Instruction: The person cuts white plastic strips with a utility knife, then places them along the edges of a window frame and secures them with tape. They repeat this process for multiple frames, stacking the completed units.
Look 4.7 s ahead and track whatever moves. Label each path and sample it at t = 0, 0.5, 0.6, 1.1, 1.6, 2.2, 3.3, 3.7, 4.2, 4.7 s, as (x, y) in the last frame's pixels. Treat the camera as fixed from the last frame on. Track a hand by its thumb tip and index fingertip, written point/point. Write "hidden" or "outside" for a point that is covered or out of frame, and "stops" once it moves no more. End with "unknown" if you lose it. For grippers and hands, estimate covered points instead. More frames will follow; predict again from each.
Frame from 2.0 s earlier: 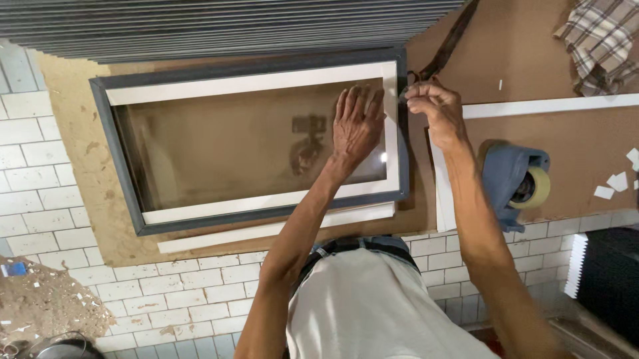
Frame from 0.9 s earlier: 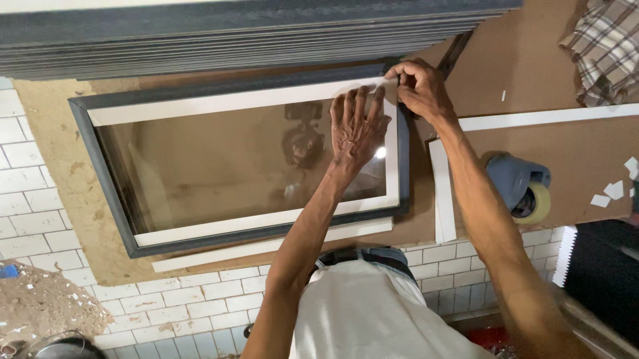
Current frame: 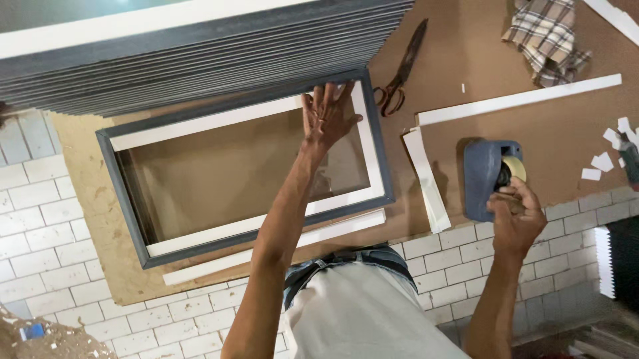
piece of clear tape: hidden hidden hidden hidden (482, 216) (413, 214) (379, 205) (369, 204) (371, 200) hidden
left hand: (363, 118)/(353, 76) (357, 116)/(333, 67) (365, 111)/(339, 68) (351, 187)/(349, 182) (368, 211)/(365, 203) (403, 225)/(406, 211) (354, 191)/(372, 182) (356, 210)/(374, 182) (364, 209)/(378, 196) (362, 210)/(375, 209)
right hand: (499, 199)/(511, 179) (534, 208)/(521, 201) (517, 205)/(504, 199) (490, 212)/(488, 208) (477, 222)/(478, 220) (417, 246)/(415, 223) (385, 216)/(384, 212) (374, 216)/(370, 209) (374, 217)/(371, 208) (392, 243)/(401, 227)

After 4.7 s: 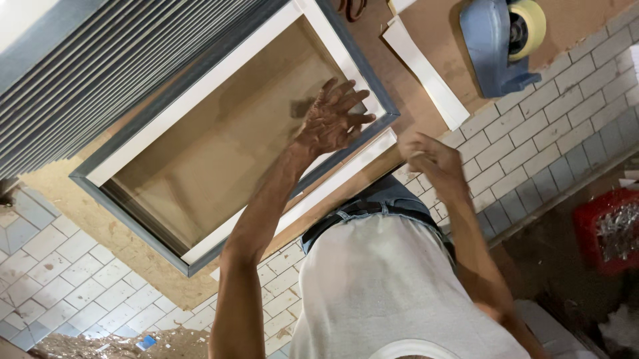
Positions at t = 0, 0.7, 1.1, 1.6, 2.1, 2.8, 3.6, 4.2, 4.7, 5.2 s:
short white plastic strip: (426, 75) (426, 75) (426, 75) (426, 75) (426, 75) (426, 75) (418, 58) (434, 78) (303, 149) (151, 204)
piece of clear tape: hidden hidden hidden hidden (508, 90) (419, 150) (343, 149) (336, 122) (259, 149) (132, 268)
left hand: (366, 135)/(380, 128) (365, 118)/(366, 111) (373, 123)/(362, 107) (384, 140)/(380, 129) (430, 167)/(429, 154) (418, 160)/(417, 152) (343, 155)/(338, 154) (346, 148)/(334, 140) (304, 165)/(260, 162) (170, 251)/(132, 270)
right hand: (411, 156)/(414, 135) (547, 75)/(546, 67) (511, 74)/(507, 71) (514, 95)/(513, 90) (499, 101)/(508, 90) (429, 161)/(420, 137) (421, 79)/(428, 65) (442, 88)/(442, 81) (317, 162)/(319, 158) (152, 217)/(139, 186)

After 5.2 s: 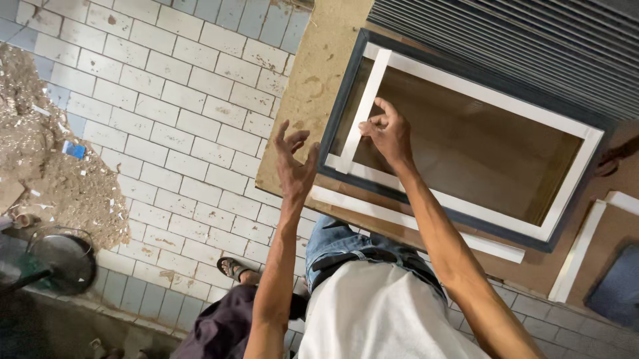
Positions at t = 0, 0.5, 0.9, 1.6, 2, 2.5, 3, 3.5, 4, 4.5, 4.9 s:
short white plastic strip: (364, 110) (354, 107) (351, 114) (353, 112) (354, 111) (354, 112) (352, 113) stops
piece of clear tape: (288, 122) (340, 81) (377, 45) (376, 59) (376, 59) (377, 62) (378, 61) (379, 60) hidden hidden hidden
left hand: (317, 144)/(289, 123) (348, 117)/(334, 75) (359, 80)/(376, 36) (378, 57)/(377, 58) (377, 41)/(382, 42) (381, 59)/(381, 32) (378, 66)/(384, 51) (373, 70)/(386, 46) (345, 79)/(345, 57) (410, 228)/(419, 219) (474, 267)/(486, 267)
right hand: (356, 117)/(372, 92) (358, 102)/(367, 60) (354, 101)/(369, 58) (350, 108)/(365, 64) (348, 103)/(364, 65) (351, 109)/(365, 70) (357, 110)/(363, 67) (352, 112)/(363, 68) (384, 139)/(398, 112) (638, 341)/(633, 333) (606, 316)/(602, 310)

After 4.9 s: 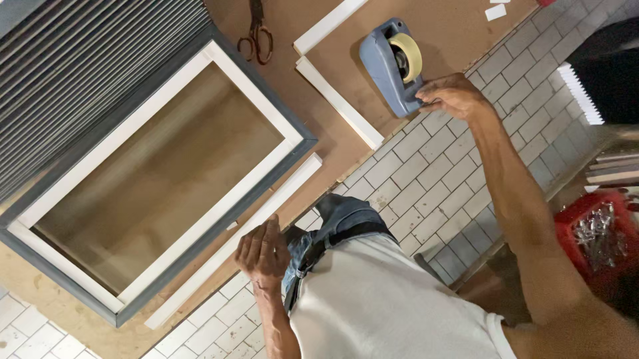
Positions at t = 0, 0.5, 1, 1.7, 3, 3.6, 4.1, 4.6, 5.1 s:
piece of clear tape: hidden (425, 101) (408, 125) (157, 283) (140, 333) (99, 337) (78, 319) (102, 305) (119, 290)
left hand: (272, 225)/(275, 216) (269, 213)/(272, 205) (292, 197)/(288, 187) (168, 281)/(165, 274) (147, 322)/(152, 315) (130, 312)/(122, 316) (116, 283)/(89, 305) (120, 294)/(127, 288) (133, 282)/(145, 276)
right hand: (420, 94)/(417, 92) (422, 109)/(419, 106) (415, 139)/(410, 135) (196, 243)/(168, 249) unknown

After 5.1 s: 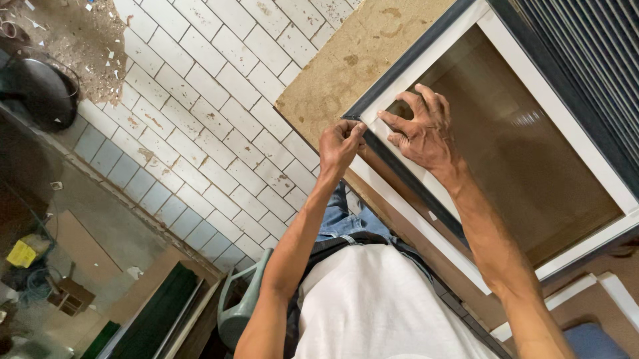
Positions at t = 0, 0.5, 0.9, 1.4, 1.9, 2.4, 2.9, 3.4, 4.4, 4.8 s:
grey-edged glass window frame: (514, 140) (514, 140) (514, 140) (514, 140) (514, 140) (501, 163) (536, 189) outside outside outside
left hand: (363, 125)/(362, 129) (364, 124)/(363, 127) (295, 134)/(291, 124) (313, 146)/(309, 136) (335, 135)/(332, 123) (362, 80)/(356, 70) (355, 79)/(342, 66) outside outside outside
right hand: (391, 136)/(380, 116) (373, 127)/(380, 116) (373, 119)/(383, 112) (364, 128)/(385, 111) (386, 177)/(413, 157) (515, 259)/(534, 266) (577, 311)/(594, 311) outside outside outside

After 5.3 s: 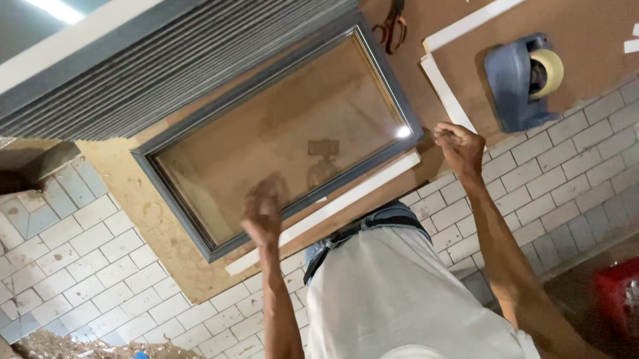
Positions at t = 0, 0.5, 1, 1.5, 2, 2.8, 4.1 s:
long white plastic strip: (324, 212) (324, 212) (324, 212) (324, 212) (323, 213) (328, 186) (252, 97)
left hand: (269, 191)/(266, 183) (276, 189)/(243, 174) (202, 224)/(165, 223) (210, 230)/(188, 229) (316, 226)/(307, 211) (266, 226)/(260, 226) (180, 145)/(148, 148)
right hand: (438, 132)/(437, 120) (332, 160)/(341, 122) (225, 168)/(207, 114) (298, 255)/(275, 235) (404, 170)/(396, 161) (413, 126)/(411, 124) (352, 55)/(355, 32)

